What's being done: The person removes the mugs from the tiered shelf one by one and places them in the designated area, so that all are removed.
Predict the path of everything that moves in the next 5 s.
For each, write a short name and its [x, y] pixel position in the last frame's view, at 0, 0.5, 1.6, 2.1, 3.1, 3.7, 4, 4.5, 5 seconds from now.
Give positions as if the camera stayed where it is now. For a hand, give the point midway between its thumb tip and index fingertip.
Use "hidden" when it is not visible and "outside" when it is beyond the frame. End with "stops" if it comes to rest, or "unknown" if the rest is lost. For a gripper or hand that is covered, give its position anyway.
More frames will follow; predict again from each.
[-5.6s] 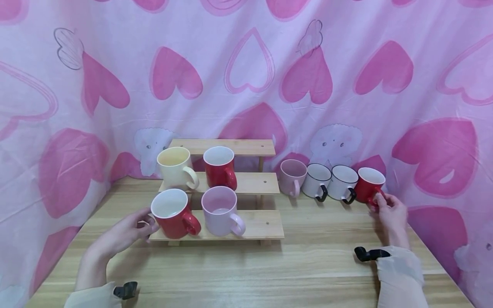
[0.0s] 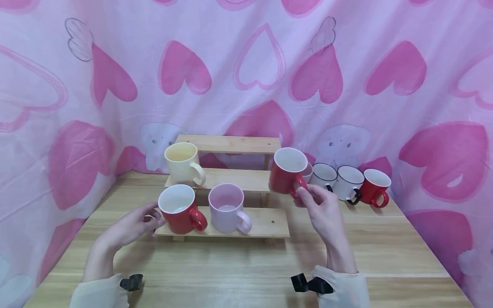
red mug with white interior: [287, 170] [319, 181] [314, 205] [311, 209] stops
right hand: [299, 189] [326, 202] [314, 225] [309, 227] [327, 220] [322, 201] [295, 187] [238, 173] [207, 166]

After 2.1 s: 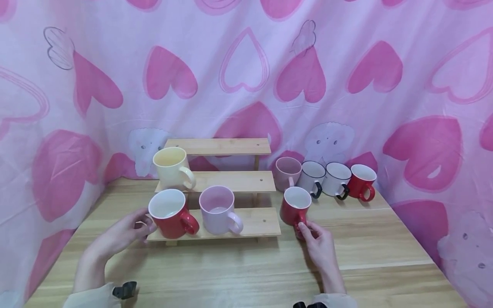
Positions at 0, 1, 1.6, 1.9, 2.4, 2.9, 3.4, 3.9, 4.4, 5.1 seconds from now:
pale yellow mug: [172, 167] [172, 167] [172, 167] [172, 167] [172, 167] [172, 167] [172, 167] [171, 167] [173, 163] [207, 135]
right hand: [300, 224] [317, 216] [310, 198] [283, 185] [227, 175] [196, 170] [189, 170] [184, 176] [189, 167] [223, 146]

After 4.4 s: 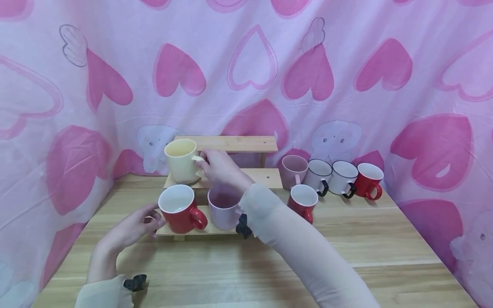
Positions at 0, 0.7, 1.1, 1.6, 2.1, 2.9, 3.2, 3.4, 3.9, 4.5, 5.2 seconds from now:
pale yellow mug: [182, 160] [216, 132] [254, 137] [295, 155] [328, 168] [344, 190] [342, 196] [337, 200] [331, 202] stops
right hand: [198, 164] [232, 143] [270, 152] [310, 173] [343, 187] [352, 210] [351, 215] [346, 219] [339, 221] [337, 220] [335, 220]

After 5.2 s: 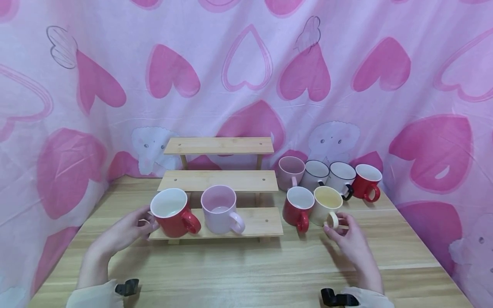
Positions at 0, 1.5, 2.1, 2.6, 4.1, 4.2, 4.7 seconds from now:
light pink mug: [220, 209] [220, 209] [220, 209] [219, 208] [259, 183] [269, 180] [326, 170]
right hand: [332, 223] [254, 210] [232, 220] [231, 226] [276, 200] [287, 197] [344, 190]

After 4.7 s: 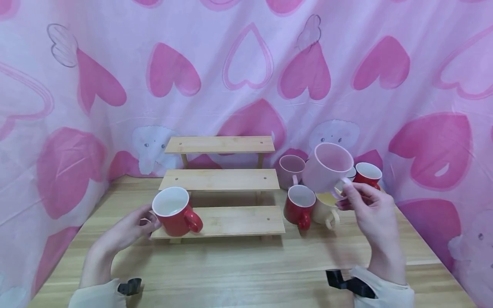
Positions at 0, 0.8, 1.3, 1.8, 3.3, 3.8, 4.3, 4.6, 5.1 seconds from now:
light pink mug: [327, 168] [381, 185] [369, 202] [363, 207] [360, 210] stops
right hand: [346, 187] [394, 203] [383, 219] [368, 224] [380, 218] [353, 194] [274, 202] [234, 213] [198, 214]

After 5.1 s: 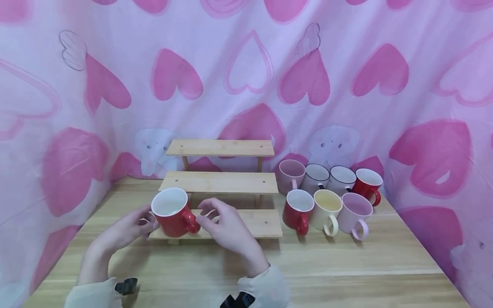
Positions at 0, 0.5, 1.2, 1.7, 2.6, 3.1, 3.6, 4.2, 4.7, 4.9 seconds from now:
red mug with white interior: [173, 212] [172, 212] [172, 213] [178, 211] [227, 184] [270, 174] [308, 166] [368, 163] [395, 177] [401, 185]
right hand: [196, 215] [186, 224] [187, 226] [195, 223] [246, 200] [293, 190] [333, 186] [391, 184] [417, 195] [421, 203]

